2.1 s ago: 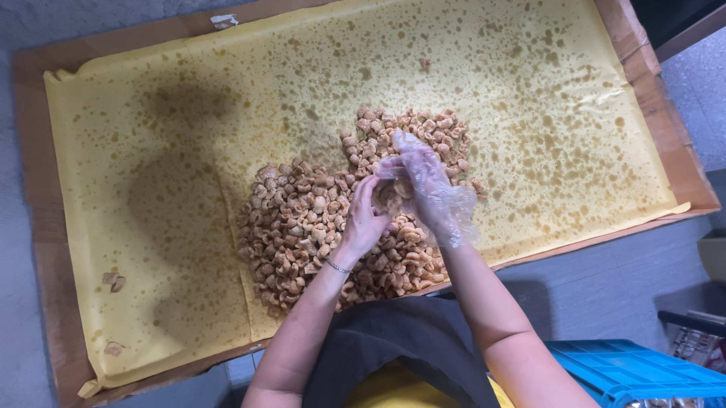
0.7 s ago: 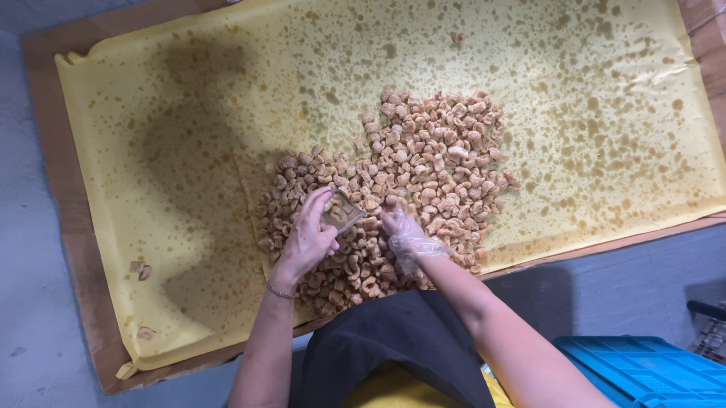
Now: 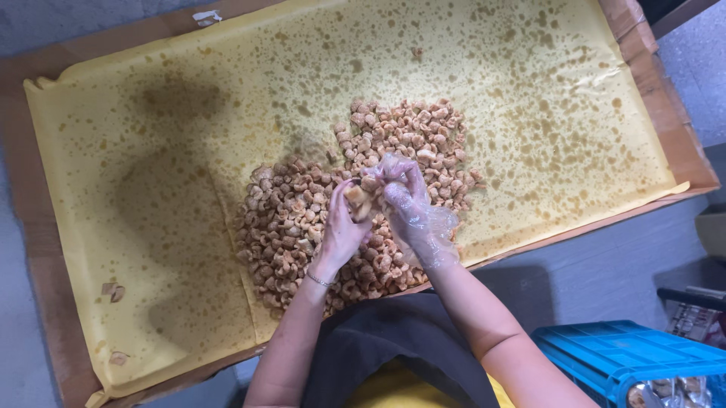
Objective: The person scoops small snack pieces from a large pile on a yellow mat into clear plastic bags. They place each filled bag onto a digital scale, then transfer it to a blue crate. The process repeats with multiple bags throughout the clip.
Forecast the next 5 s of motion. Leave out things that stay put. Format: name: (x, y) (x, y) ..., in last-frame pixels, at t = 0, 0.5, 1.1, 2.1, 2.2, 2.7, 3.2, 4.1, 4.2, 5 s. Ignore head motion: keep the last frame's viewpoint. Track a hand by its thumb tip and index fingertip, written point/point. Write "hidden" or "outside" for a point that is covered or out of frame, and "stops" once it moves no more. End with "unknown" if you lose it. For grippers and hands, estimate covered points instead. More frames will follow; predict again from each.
clear plastic bag of snack pieces: (362, 201) (371, 203) (346, 216) (369, 204) (369, 207) (366, 209) (354, 205) (355, 212) (355, 215) (376, 212)
left hand: (370, 219)/(349, 180) (372, 224)/(358, 183) (331, 228)/(338, 193) (359, 219)/(360, 186) (362, 221)/(355, 184) (361, 222)/(358, 187) (344, 217)/(347, 184) (342, 225)/(345, 196) (341, 226)/(346, 197) (361, 226)/(373, 196)
right hand: (388, 190)/(391, 171) (412, 173)/(393, 166) (410, 205)/(413, 197) (392, 210)/(390, 181) (381, 215)/(375, 180) (405, 184)/(401, 174) (452, 161)/(455, 151) (470, 205)/(473, 199) (452, 211)/(455, 204) (431, 177)/(432, 153)

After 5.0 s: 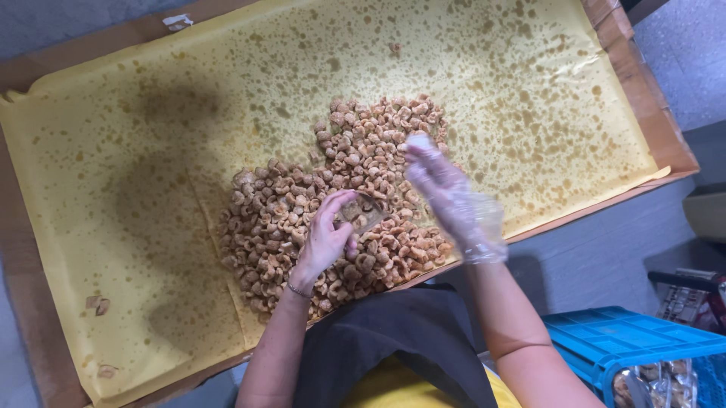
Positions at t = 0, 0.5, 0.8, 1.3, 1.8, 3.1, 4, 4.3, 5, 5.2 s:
clear plastic bag of snack pieces: (360, 212) (352, 217) (371, 238) (527, 379) outside outside outside (595, 367) (472, 206) (439, 148)
left hand: (346, 227)/(356, 196) (335, 230)/(346, 200) (356, 246)/(374, 222) (514, 373)/(539, 369) outside outside outside outside/(638, 378) (498, 217)/(525, 92) (459, 213)/(395, 79)
right hand: (409, 173)/(409, 149) (424, 205)/(422, 190) (440, 243)/(442, 230) (540, 398)/(544, 391) outside outside outside (551, 384)/(547, 355) (454, 242)/(447, 223) (438, 211)/(431, 191)

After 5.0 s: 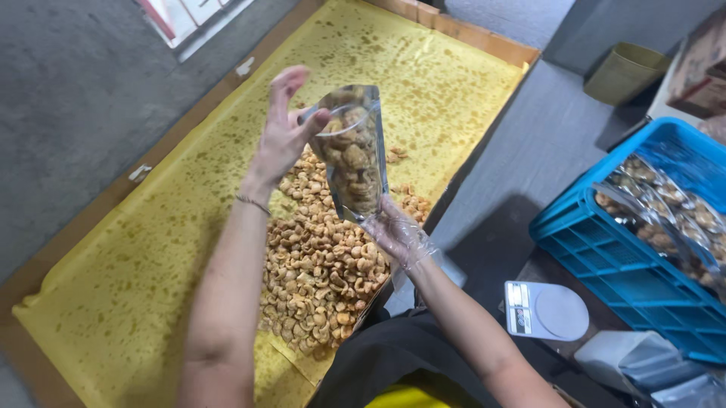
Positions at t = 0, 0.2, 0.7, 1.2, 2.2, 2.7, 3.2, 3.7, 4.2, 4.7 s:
clear plastic bag of snack pieces: (352, 153) (317, 141) (297, 129) (306, 162) (317, 169) (314, 176) (316, 177) (306, 178) (315, 196) (341, 250)
left hand: (320, 119)/(303, 73) (340, 156)/(263, 118) (315, 153)/(231, 123) (284, 149)/(279, 146) (289, 167)/(280, 141) (291, 148)/(294, 155) (306, 178)/(305, 165) (279, 170)/(278, 167) (290, 174)/(277, 177) (315, 220)/(309, 223)
right hand: (382, 197)/(372, 192) (356, 184)/(345, 178) (340, 168)/(326, 163) (349, 179)/(334, 173) (357, 189)/(341, 188) (354, 193)/(338, 193) (355, 194)/(338, 193) (354, 197)/(340, 195) (356, 193)/(347, 202) (321, 211)/(318, 210)

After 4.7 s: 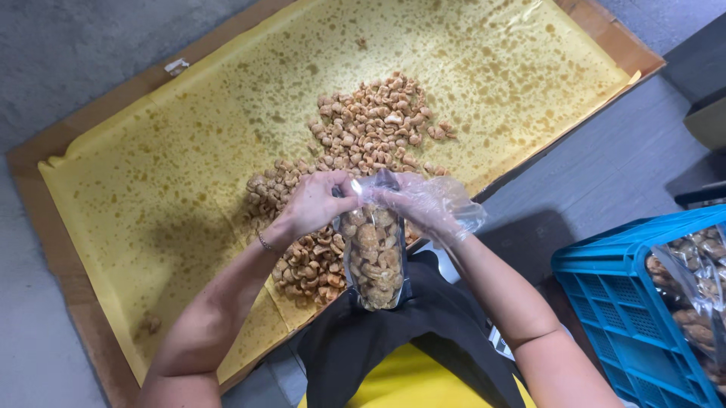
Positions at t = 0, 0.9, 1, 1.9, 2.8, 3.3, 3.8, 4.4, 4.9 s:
clear plastic bag of snack pieces: (373, 244) (376, 248) (373, 242) (392, 171) (374, 164) (374, 160) (372, 165) (380, 246) (383, 246)
left hand: (357, 203)/(350, 204) (365, 207)/(359, 207) (366, 197)/(364, 196) (385, 177)/(396, 151) (360, 145)/(348, 148) (369, 131)/(367, 125) (372, 151)/(355, 146) (367, 206)/(364, 196) (371, 201)/(369, 202)
right hand: (367, 196)/(362, 190) (375, 199)/(371, 187) (382, 192)/(372, 180) (412, 175)/(409, 145) (406, 183)/(395, 166) (400, 188)/(392, 169) (395, 199)/(380, 184) (378, 202)/(370, 181) (383, 196)/(377, 182)

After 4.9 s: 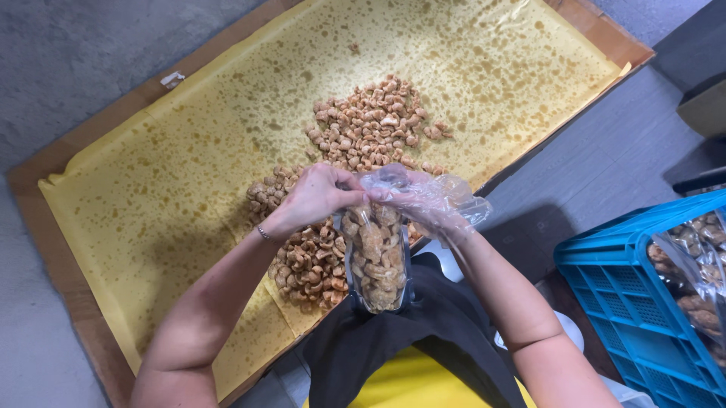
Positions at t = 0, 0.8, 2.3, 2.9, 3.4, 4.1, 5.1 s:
clear plastic bag of snack pieces: (375, 246) (369, 250) (625, 256) outside (661, 252) (716, 229) (716, 229)
left hand: (361, 201)/(360, 202) (372, 190)/(368, 186) (638, 244)/(687, 258) outside (661, 249)/(704, 248) (697, 356)/(670, 339) outside/(650, 399)
right hand: (373, 196)/(367, 182) (383, 192)/(378, 190) (671, 290)/(692, 257) outside (688, 275)/(704, 266) outside outside

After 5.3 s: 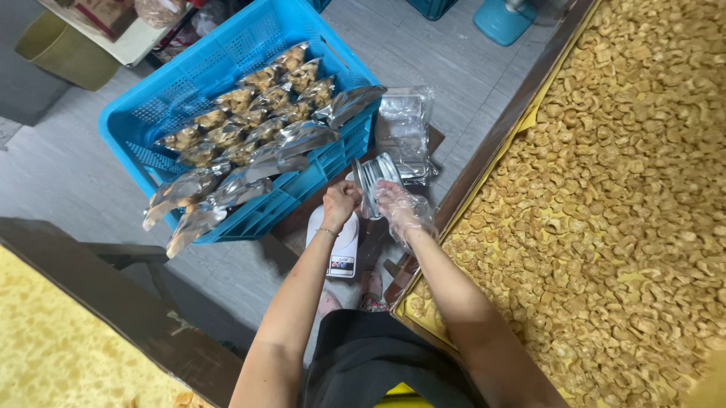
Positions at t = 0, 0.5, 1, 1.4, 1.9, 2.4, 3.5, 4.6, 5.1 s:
clear plastic bag with silver back: (370, 187) (259, 261) outside outside outside outside outside outside outside
left hand: (358, 191)/(358, 190) (266, 277)/(263, 278) outside outside outside outside outside outside outside
right hand: (379, 196)/(380, 183) (264, 253)/(263, 254) outside outside outside outside outside outside outside

